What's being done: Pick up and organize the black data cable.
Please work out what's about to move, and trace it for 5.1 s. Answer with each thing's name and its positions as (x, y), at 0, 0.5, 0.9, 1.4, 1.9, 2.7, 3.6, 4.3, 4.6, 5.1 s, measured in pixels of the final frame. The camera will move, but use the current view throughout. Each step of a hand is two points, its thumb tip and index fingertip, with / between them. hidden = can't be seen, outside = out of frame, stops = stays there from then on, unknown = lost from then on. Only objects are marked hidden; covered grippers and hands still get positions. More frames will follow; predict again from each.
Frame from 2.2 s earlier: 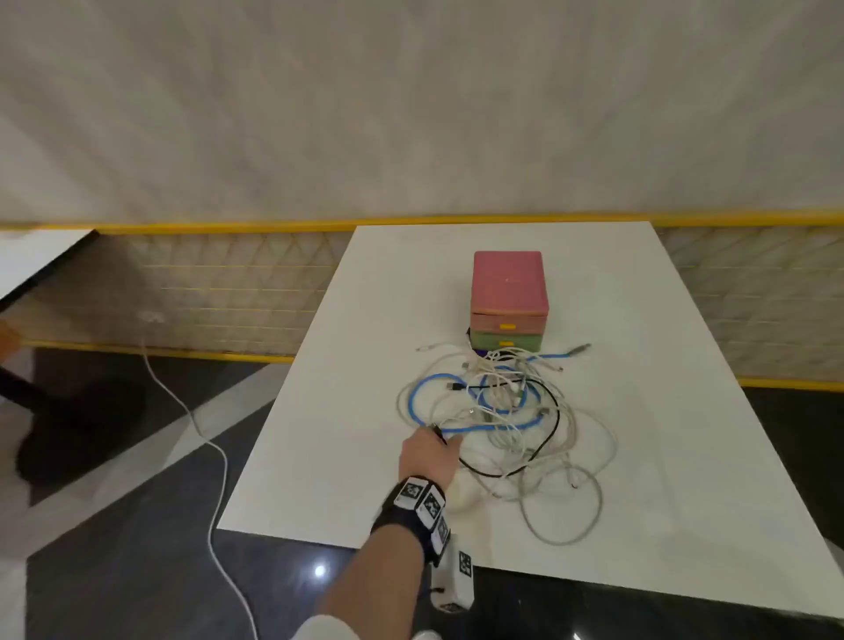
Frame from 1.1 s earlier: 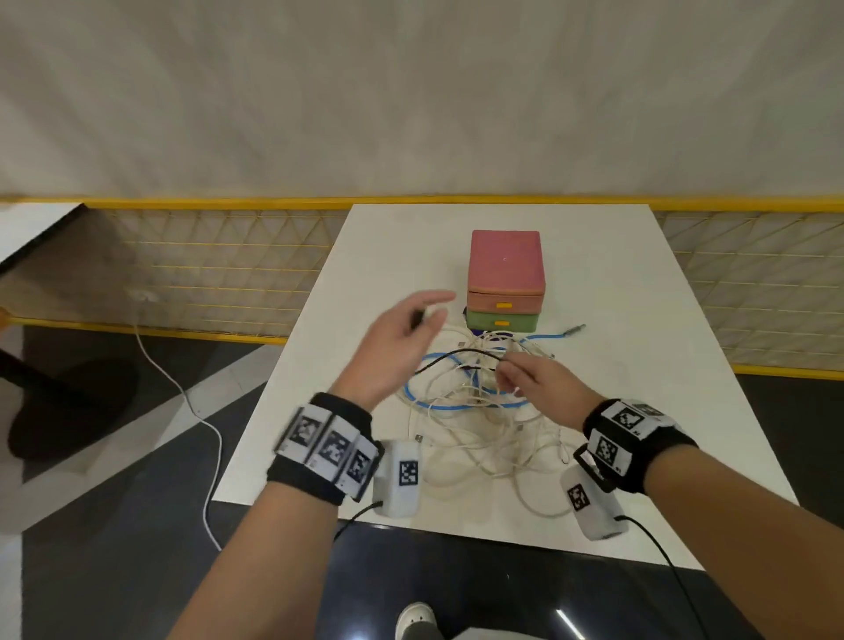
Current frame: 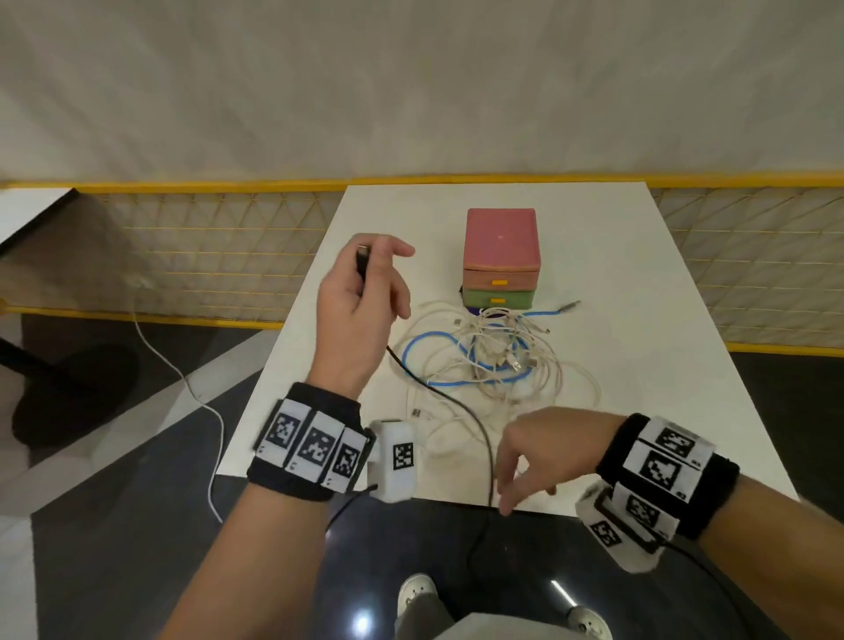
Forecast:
black data cable: (448, 399) (394, 409) (366, 448) (357, 440) (424, 394) (396, 478) (389, 469) (401, 486) stops
thin white data cable: hidden hidden (425, 425) (418, 403) (448, 333) (472, 290) (464, 303) (488, 305) (466, 280) (478, 281)
left hand: (378, 241)/(404, 252) (381, 266)/(416, 290) (355, 313)/(375, 337) (380, 321)/(399, 337) (432, 268)/(449, 292) (463, 276)/(451, 310) (439, 262)/(443, 231) (497, 301)/(484, 307) (416, 230)/(413, 245) (440, 238)/(429, 262)
right hand: (496, 511)/(507, 501) (405, 438)/(391, 448) (439, 405)/(437, 409) (438, 384)/(434, 380) (449, 334)/(446, 337) (480, 295)/(478, 313) (482, 324)/(477, 347) (495, 311)/(493, 329) (515, 333)/(511, 351) (500, 314)/(501, 328)

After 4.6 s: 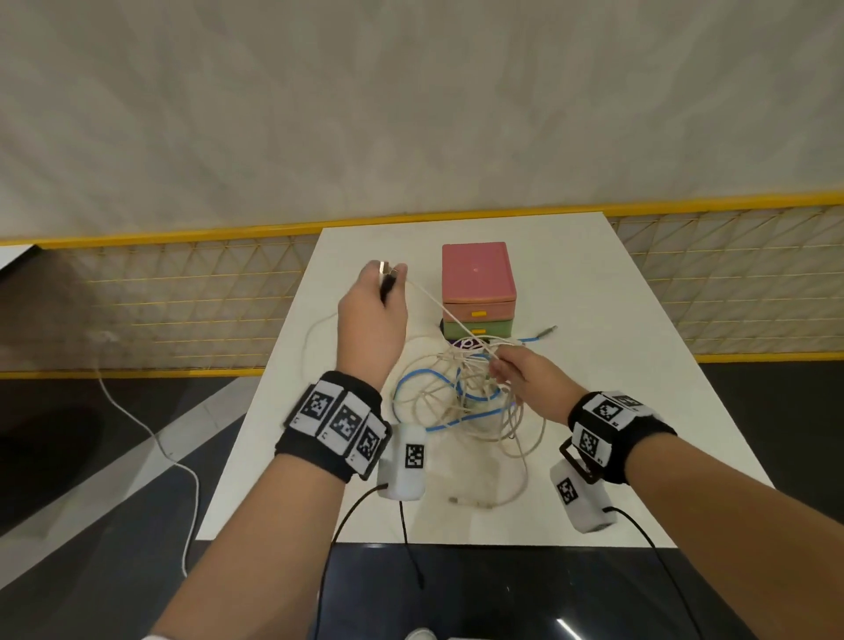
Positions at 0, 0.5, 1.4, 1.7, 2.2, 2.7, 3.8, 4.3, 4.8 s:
black data cable: (404, 525) (403, 527) (406, 513) (408, 513) (401, 513) (348, 442) (359, 441) (376, 399) (344, 479)
thin white data cable: (448, 314) (460, 314) (457, 310) (473, 321) (467, 317) (410, 569) (408, 380) (371, 435) (413, 606)
white data cable: hidden (510, 505) (510, 505) (510, 505) (510, 505) (510, 505) (510, 505) (500, 522) (489, 540)
left hand: (397, 269)/(395, 284) (421, 276)/(411, 299) (421, 274)/(420, 272) (461, 320)/(461, 321) (432, 305)/(434, 298) (359, 303)/(366, 292) (419, 385)/(395, 411) (352, 333)/(339, 312) (419, 368)/(405, 403)
right hand: (499, 361)/(497, 380) (484, 344)/(486, 358) (481, 345)/(477, 357) (482, 326)/(470, 329) (478, 342)/(460, 323) (417, 484)/(449, 470) (413, 388)/(414, 390) (378, 522)/(379, 538) (503, 546)/(486, 527)

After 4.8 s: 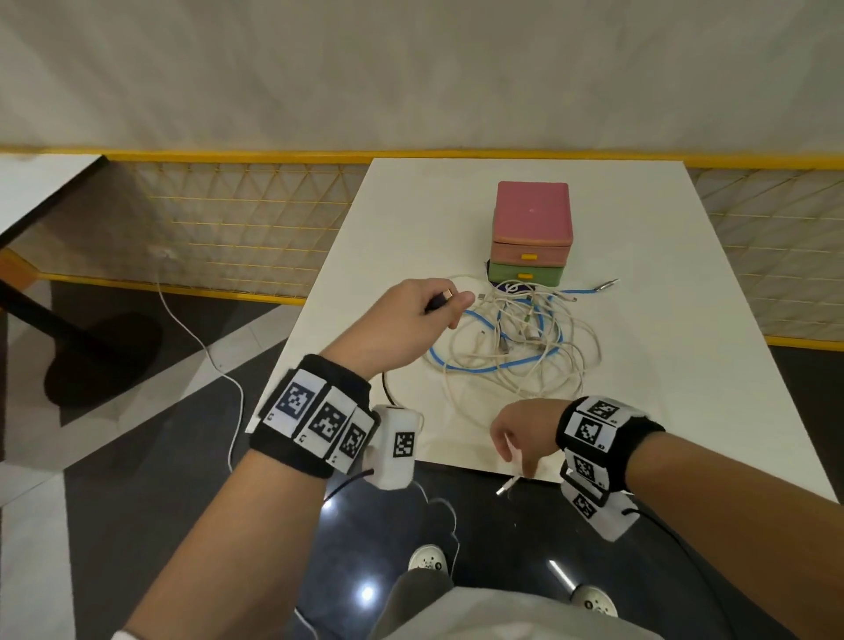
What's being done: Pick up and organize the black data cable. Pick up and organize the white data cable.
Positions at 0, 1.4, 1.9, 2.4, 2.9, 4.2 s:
black data cable: (386, 388) (463, 329) (423, 434) (449, 441) (429, 428) (434, 427)
thin white data cable: (442, 505) (509, 440) (464, 464) (469, 457) (450, 443) (455, 451)
white data cable: (514, 468) (538, 281) (527, 225) (538, 229) (545, 194) (520, 170)
left hand: (470, 293)/(452, 326) (510, 202)/(498, 232) (481, 213)/(479, 184) (529, 218)/(510, 238) (473, 199)/(473, 144) (441, 165)/(427, 206)
right hand: (526, 476)/(511, 458) (557, 288)/(556, 310) (568, 271)/(564, 288) (541, 243)/(543, 263) (558, 245)/(557, 266) (612, 205)/(593, 208)

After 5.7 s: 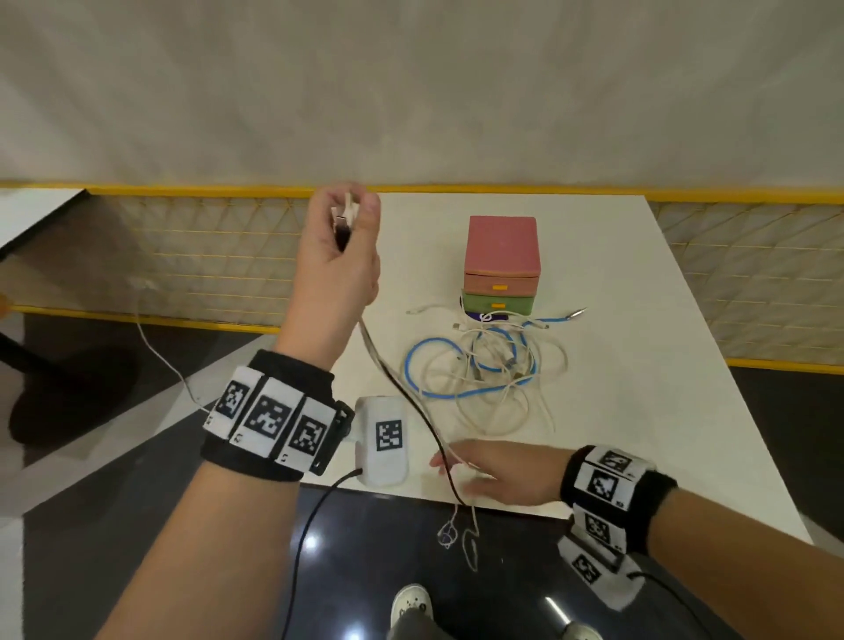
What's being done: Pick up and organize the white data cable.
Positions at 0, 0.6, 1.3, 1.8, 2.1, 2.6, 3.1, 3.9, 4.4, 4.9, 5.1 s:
black data cable: (419, 412) (333, 378) (413, 410) (403, 423) (379, 405) (434, 360) (467, 316) (420, 311) (418, 280) (426, 306) (420, 290)
white data cable: (429, 416) (425, 400) (404, 409) (382, 411) (371, 402) hidden hidden hidden hidden hidden hidden
white data cable: hidden hidden hidden (516, 372) (515, 379) (500, 307) (496, 274) (496, 262) (481, 253) (496, 214) (484, 187)
left hand: (366, 193)/(369, 210) (325, 218)/(344, 246) (481, 292)/(480, 291) (426, 285)/(421, 293) (412, 275)/(415, 300) (473, 240)/(484, 243) (478, 174)/(483, 218) (485, 196)/(479, 200) (469, 173)/(480, 188) (493, 198)/(488, 224) (450, 157)/(464, 180)
right hand: (463, 485)/(441, 466) (520, 447)/(521, 434) (532, 458)/(500, 452) (537, 369)/(516, 360) (530, 366)/(518, 357) (509, 248)/(508, 237) (511, 310)/(505, 319) (520, 240)/(515, 244) (527, 256)/(523, 266) (506, 242)/(503, 254) (504, 260)/(505, 270)

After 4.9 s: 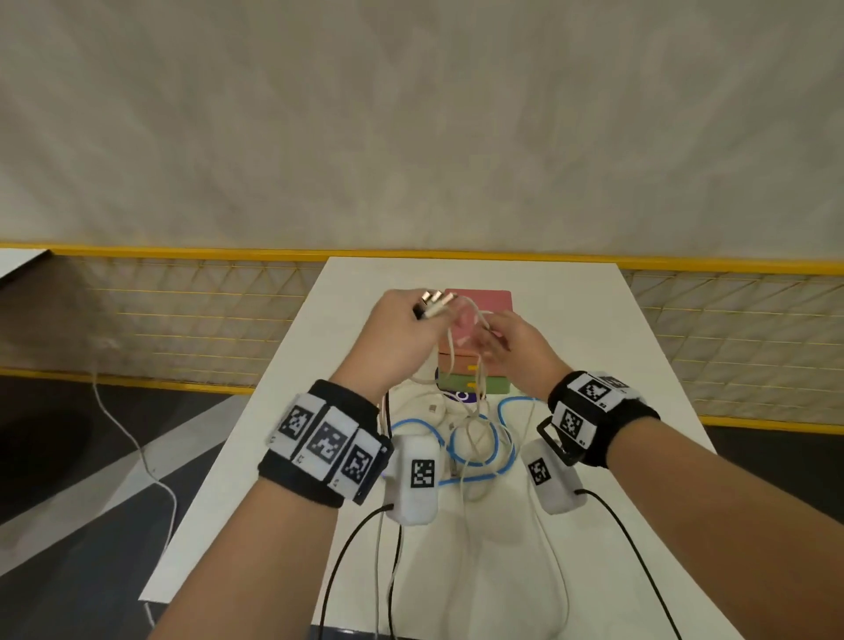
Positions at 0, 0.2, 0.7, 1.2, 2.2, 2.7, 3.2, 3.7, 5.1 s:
black data cable: (388, 416) (378, 407) (358, 548) (358, 566) (378, 588) (353, 614) (343, 636) (323, 582) (337, 569)
white data cable: (466, 306) (451, 281) (455, 312) (455, 282) (468, 335) (440, 264) (435, 322) outside (380, 571)
left hand: (459, 298)/(456, 322) (410, 261)/(425, 286) (458, 333)/(440, 329) (402, 277)/(387, 313) (465, 328)/(437, 339) (344, 257)/(328, 302) (345, 304)/(333, 342) (480, 592)/(478, 568) (370, 379)/(356, 429)
right hand: (477, 331)/(476, 342) (477, 348)/(479, 358) (461, 325)/(448, 328) (501, 317)/(491, 326) (469, 338)/(463, 344) (523, 300)/(499, 308) (547, 323)/(514, 320) (525, 442)/(476, 435) (490, 453)/(474, 455)

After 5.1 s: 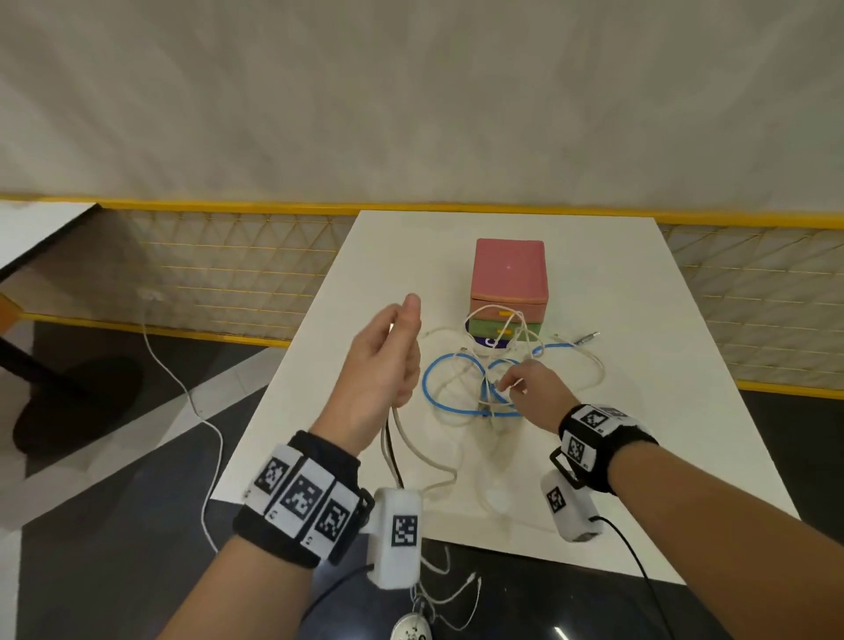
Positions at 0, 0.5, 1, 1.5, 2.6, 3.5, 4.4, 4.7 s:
black data cable: (392, 455) (380, 447) (416, 425) (414, 529) (400, 477) (426, 487) (403, 392) (406, 414)
white data cable: (501, 393) (482, 376) (470, 353) (475, 323) (491, 261) (514, 256) (467, 302) (513, 315)
left hand: (419, 299)/(406, 344) (390, 294)/(395, 328) (492, 293)/(481, 287) (409, 217)/(398, 259) (420, 218)/(418, 225) (468, 216)/(454, 249) (426, 224)/(419, 258) (434, 250)/(428, 284)
right hand: (519, 389)/(503, 391) (490, 370)/(473, 362) (468, 317)/(455, 322) (532, 334)/(530, 352) (547, 300)/(544, 319) (560, 283)/(554, 293) (539, 319)/(524, 311) (603, 262)/(566, 266)

